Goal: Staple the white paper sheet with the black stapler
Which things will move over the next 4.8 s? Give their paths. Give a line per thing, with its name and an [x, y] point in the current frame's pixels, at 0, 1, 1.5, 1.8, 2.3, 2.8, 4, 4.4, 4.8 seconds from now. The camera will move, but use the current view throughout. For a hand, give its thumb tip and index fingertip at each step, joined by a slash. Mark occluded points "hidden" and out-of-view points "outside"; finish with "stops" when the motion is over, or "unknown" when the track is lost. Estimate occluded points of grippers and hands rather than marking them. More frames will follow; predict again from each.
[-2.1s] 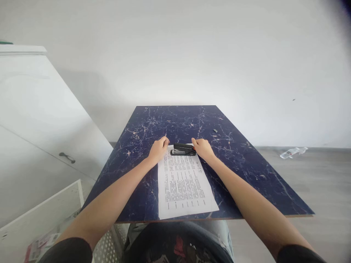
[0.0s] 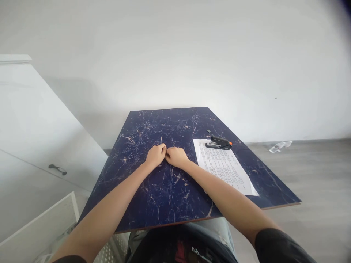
black stapler with orange button: [219, 143] [219, 143] [219, 143] [216, 144] [196, 143] [145, 148] [147, 150] stops
white printed paper sheets: [223, 167] [223, 167] [223, 167] [223, 167] [199, 169] [142, 178] stops
left hand: [165, 148]/[166, 152] [165, 148]/[166, 152] [177, 158]/[178, 163] [178, 160]/[178, 164] [218, 227]/[208, 220] [215, 243]/[208, 241] unknown
right hand: [166, 154]/[168, 156] [166, 154]/[168, 157] [199, 135]/[201, 135] [215, 141]/[214, 136] [196, 147]/[198, 144] [143, 152]/[144, 147] [142, 139]/[139, 135] [147, 133]/[147, 136] [148, 151]/[146, 147]

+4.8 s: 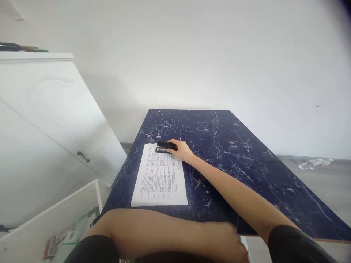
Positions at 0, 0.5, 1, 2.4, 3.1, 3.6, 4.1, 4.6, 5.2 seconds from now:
black stapler with orange button: [167, 148] [168, 147] [203, 149] [203, 149] [200, 146] [205, 145] [199, 151] stops
white printed paper sheets: [161, 175] [163, 175] [200, 178] [202, 181] stops
left hand: outside outside outside/[248, 257] [169, 136]/[177, 135] [175, 138]/[187, 139] [174, 137]/[174, 135] [202, 156]/[200, 148] [179, 139]/[178, 139] [160, 142]/[166, 139]
right hand: [168, 150]/[166, 145] [171, 152]/[170, 147] [205, 154]/[204, 150] [205, 153]/[205, 146] [211, 155]/[204, 152] [206, 151]/[209, 146] [204, 157]/[199, 148] [225, 135]/[226, 135] [223, 137]/[228, 135]

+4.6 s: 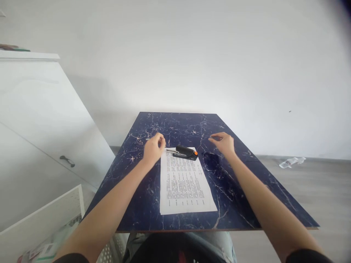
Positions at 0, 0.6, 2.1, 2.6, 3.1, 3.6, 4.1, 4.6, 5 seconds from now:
small silver staple strip: hidden hidden [160, 135] [167, 140] [172, 145] [173, 148] [172, 149] [173, 149] hidden
left hand: [165, 141]/[165, 141] [148, 145]/[155, 141] [159, 137]/[159, 135] [166, 141]/[165, 137] [172, 148]/[173, 145] [172, 151]/[173, 150] [171, 152]/[173, 150] [167, 152]/[170, 150] [168, 152]/[168, 148]
right hand: [209, 137]/[211, 137] [209, 139]/[213, 137] [195, 149]/[192, 149] [196, 149]/[192, 149] [196, 149]/[192, 149] [195, 149]/[191, 150] [195, 149]/[192, 150] [193, 149]/[191, 148] [191, 159]/[189, 151]

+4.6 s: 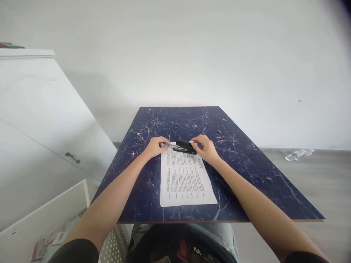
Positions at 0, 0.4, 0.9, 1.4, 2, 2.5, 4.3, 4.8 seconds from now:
black stapler with orange button: [185, 147] [187, 147] [188, 147] [189, 145] [188, 146] [190, 147] [242, 150] [242, 150]
white printed paper sheets: [185, 175] [185, 175] [185, 175] [181, 173] [189, 176] [239, 179] stops
left hand: [167, 147]/[170, 145] [169, 146]/[168, 142] [175, 150]/[176, 144] [176, 150]/[178, 144] [176, 149]/[178, 146] [162, 141]/[165, 146] [167, 147]/[168, 150] [166, 146]/[167, 150]
right hand: [193, 143]/[191, 142] [191, 153]/[190, 146] [191, 153]/[190, 144] [191, 153]/[190, 145] [192, 153]/[192, 144] [195, 153]/[193, 144] unknown

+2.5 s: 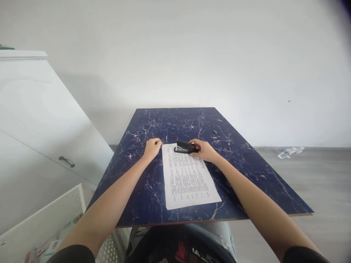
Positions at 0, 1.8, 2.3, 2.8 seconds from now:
black stapler with orange button: [187, 148] [237, 150] stops

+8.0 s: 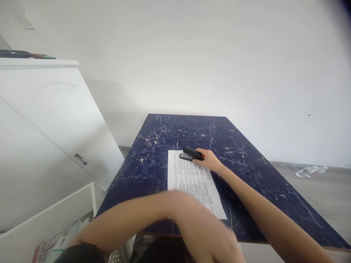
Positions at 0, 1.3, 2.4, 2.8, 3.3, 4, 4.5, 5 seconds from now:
black stapler with orange button: [192, 155] [216, 155] [207, 153] [206, 153] [206, 153] [205, 153] [211, 152] [213, 152]
white printed paper sheets: [192, 183] [192, 189] [195, 190] stops
left hand: [228, 257]/outside [186, 161]/[191, 156] stops
right hand: [195, 160]/[194, 157] [218, 158]/[217, 154] [205, 148]/[205, 154] [204, 148]/[205, 154] [205, 147]/[205, 154] [204, 148]/[206, 156] [202, 149]/[203, 156] [201, 149]/[202, 155]

